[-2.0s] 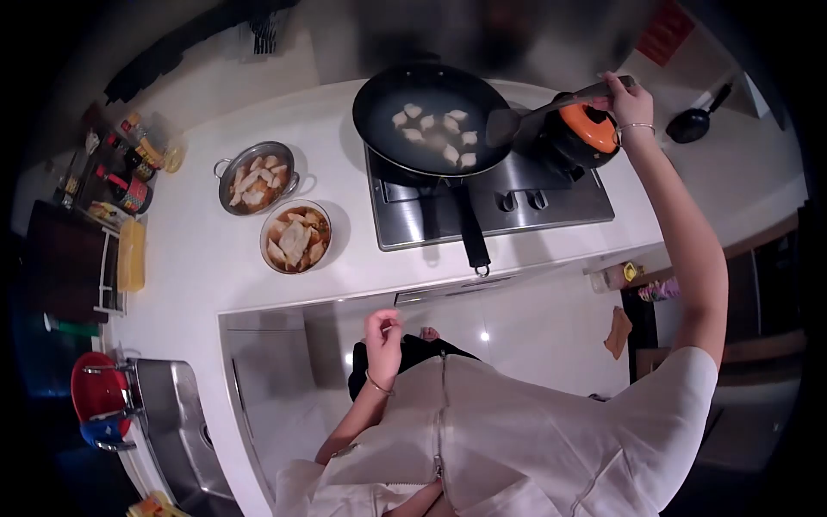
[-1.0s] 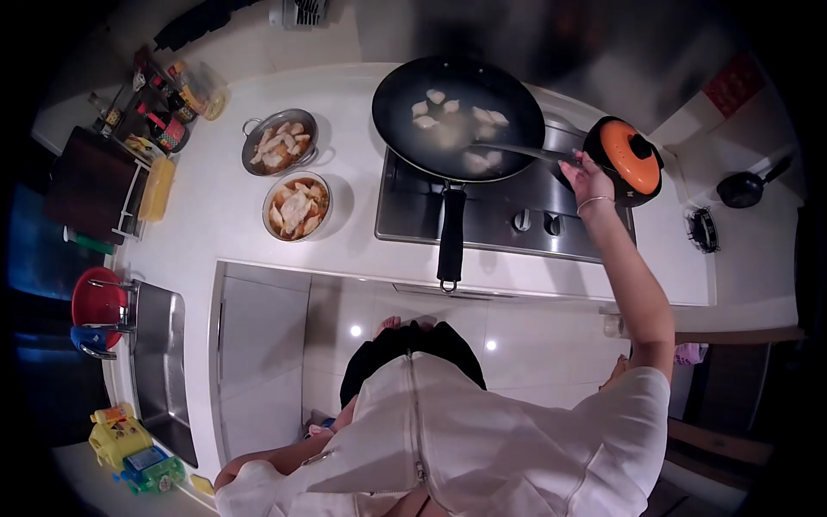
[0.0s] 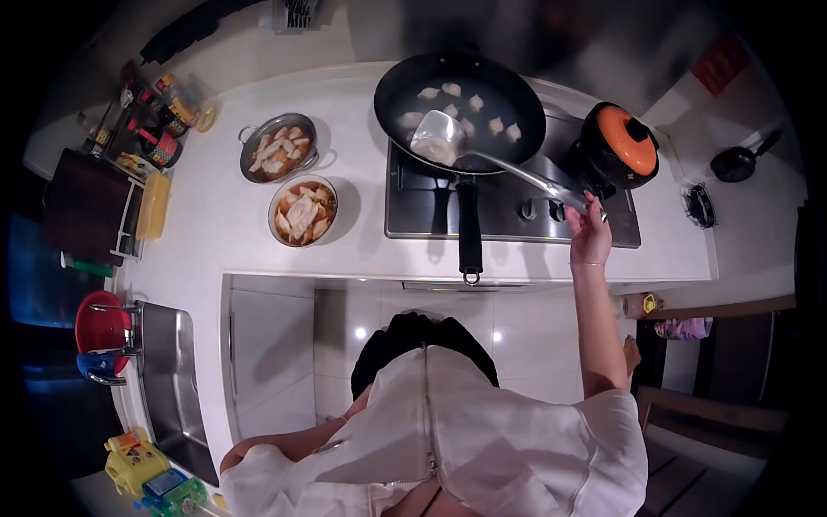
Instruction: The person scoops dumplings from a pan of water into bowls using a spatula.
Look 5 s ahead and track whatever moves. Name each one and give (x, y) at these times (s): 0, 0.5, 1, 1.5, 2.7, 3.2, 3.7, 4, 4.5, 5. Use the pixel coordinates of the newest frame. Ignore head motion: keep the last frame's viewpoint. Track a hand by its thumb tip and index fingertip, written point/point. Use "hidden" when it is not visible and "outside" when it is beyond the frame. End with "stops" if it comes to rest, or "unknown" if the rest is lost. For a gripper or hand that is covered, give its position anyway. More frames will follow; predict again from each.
long metal spatula: (499, 162) (502, 180) (502, 184) (508, 174) (311, 122) (319, 87) (550, 90) (539, 102) (506, 109) (485, 106)
scoop of white dumplings: (433, 150) (440, 152) (438, 153) (441, 155) (286, 134) (279, 158) stops
right hand: (598, 204)/(588, 196) (596, 243)/(585, 231) (597, 256)/(587, 244) (606, 226)/(598, 216) (392, 92)/(385, 95) (395, 54)/(392, 54) (649, 73)/(641, 70) (618, 69)/(612, 70) (579, 95)/(576, 98) (565, 113)/(558, 110)

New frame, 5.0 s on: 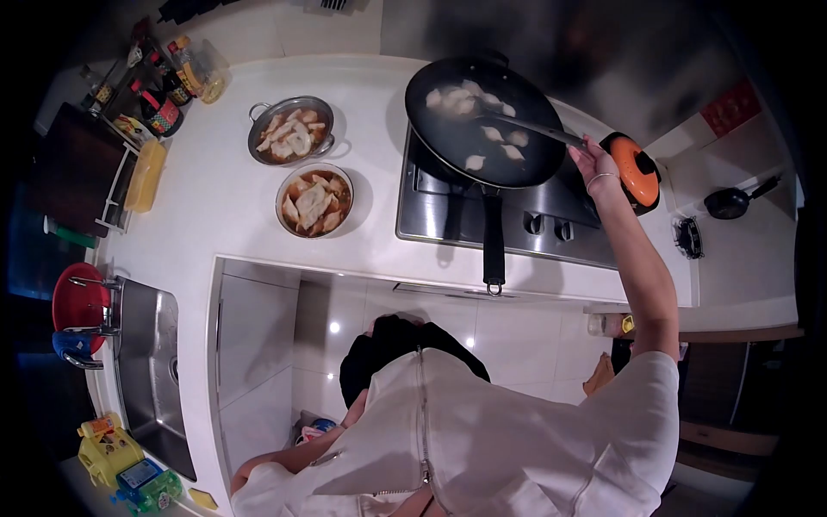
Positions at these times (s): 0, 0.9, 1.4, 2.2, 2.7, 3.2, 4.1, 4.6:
long metal spatula: (514, 121) (501, 124) (518, 160) (521, 184) (504, 161) (388, 191) (580, 123) (572, 161)
scoop of white dumplings: (457, 101) (430, 111) (444, 137) (461, 142) (437, 124) (341, 186) hidden hidden
right hand: (590, 141)/(582, 137) (588, 149)/(579, 145) (614, 211)/(604, 201) (592, 257)/(587, 246) (610, 237)/(600, 220) (508, 199)/(496, 190) (693, 179)/(682, 169) (658, 182)/(651, 177)

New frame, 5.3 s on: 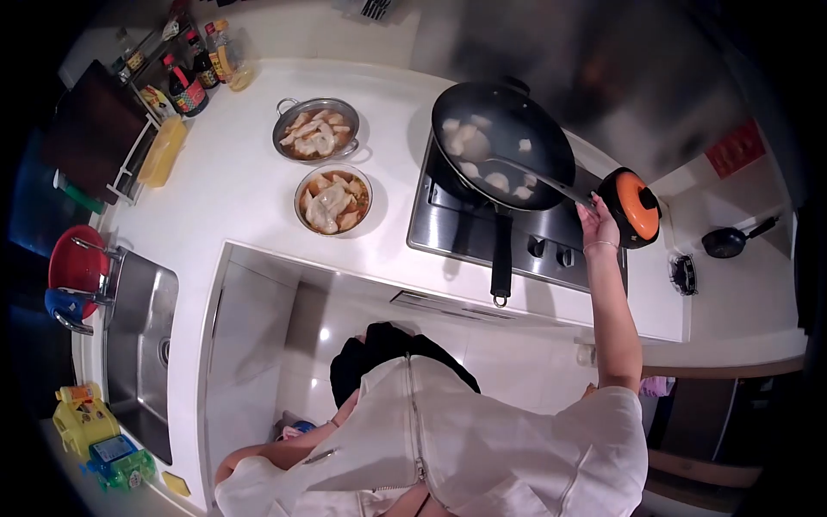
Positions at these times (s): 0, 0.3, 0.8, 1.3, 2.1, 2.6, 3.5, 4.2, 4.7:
long metal spatula: (519, 167) (515, 171) (520, 190) (522, 205) (519, 192) (440, 190) (460, 176) (615, 184) (607, 172)
scoop of white dumplings: (461, 138) (459, 143) (461, 155) (464, 158) (465, 150) (383, 166) (341, 194) stops
right hand: (600, 202)/(594, 196) (599, 214)/(592, 208) (596, 247)/(589, 240) (592, 276)/(584, 266) (606, 274)/(598, 260) (556, 240)/(545, 230) (577, 232)/(564, 220) (695, 217)/(688, 209) (676, 158)/(669, 155)

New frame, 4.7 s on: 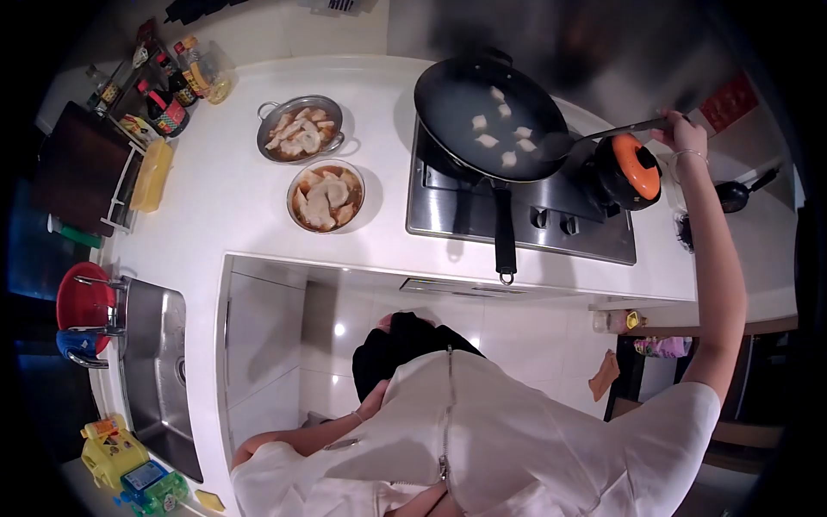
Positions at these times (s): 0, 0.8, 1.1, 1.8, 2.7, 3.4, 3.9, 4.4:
long metal spatula: (601, 134) (570, 158) (556, 155) (535, 168) (528, 185) (492, 153) (398, 178) (386, 163)
scoop of white dumplings: hidden hidden (508, 131) (476, 137) (463, 142) (412, 124) (325, 185) hidden
right hand: (670, 114)/(663, 111) (638, 180)/(632, 175) (630, 186)/(626, 181) (618, 204)/(613, 197) (603, 256)/(597, 246) (611, 218)/(599, 204) (520, 181)/(506, 176) (508, 172)/(498, 162)

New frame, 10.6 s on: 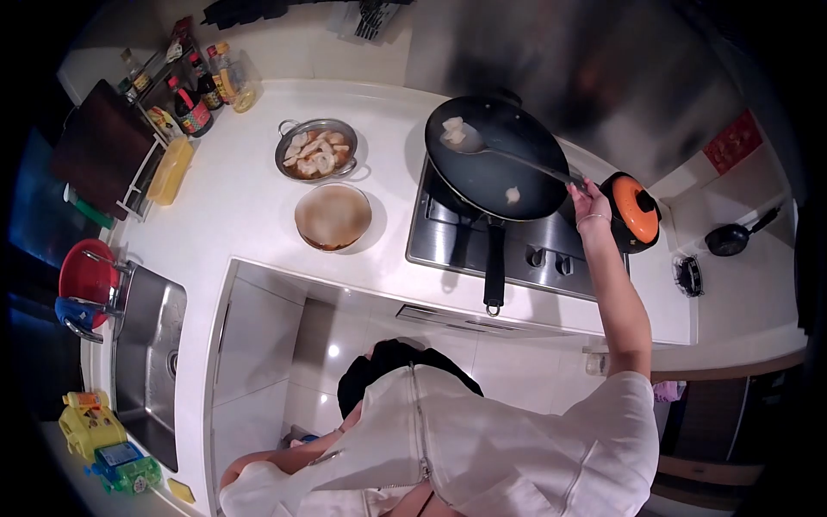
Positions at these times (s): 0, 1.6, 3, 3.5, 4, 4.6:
long metal spatula: (514, 159) (503, 129) (373, 120) (459, 100) (594, 181) (547, 203)
scoop of white dumplings: (454, 131) (438, 113) (301, 146) (310, 142) stops
single white dumpling: (513, 195) (513, 195) (513, 195) (513, 195) (513, 195) (491, 188)
right hand: (589, 183)/(584, 179) (596, 147)/(589, 142) (455, 94)/(449, 97) (570, 93)/(561, 89) (678, 175)/(673, 173) (628, 218)/(622, 214)

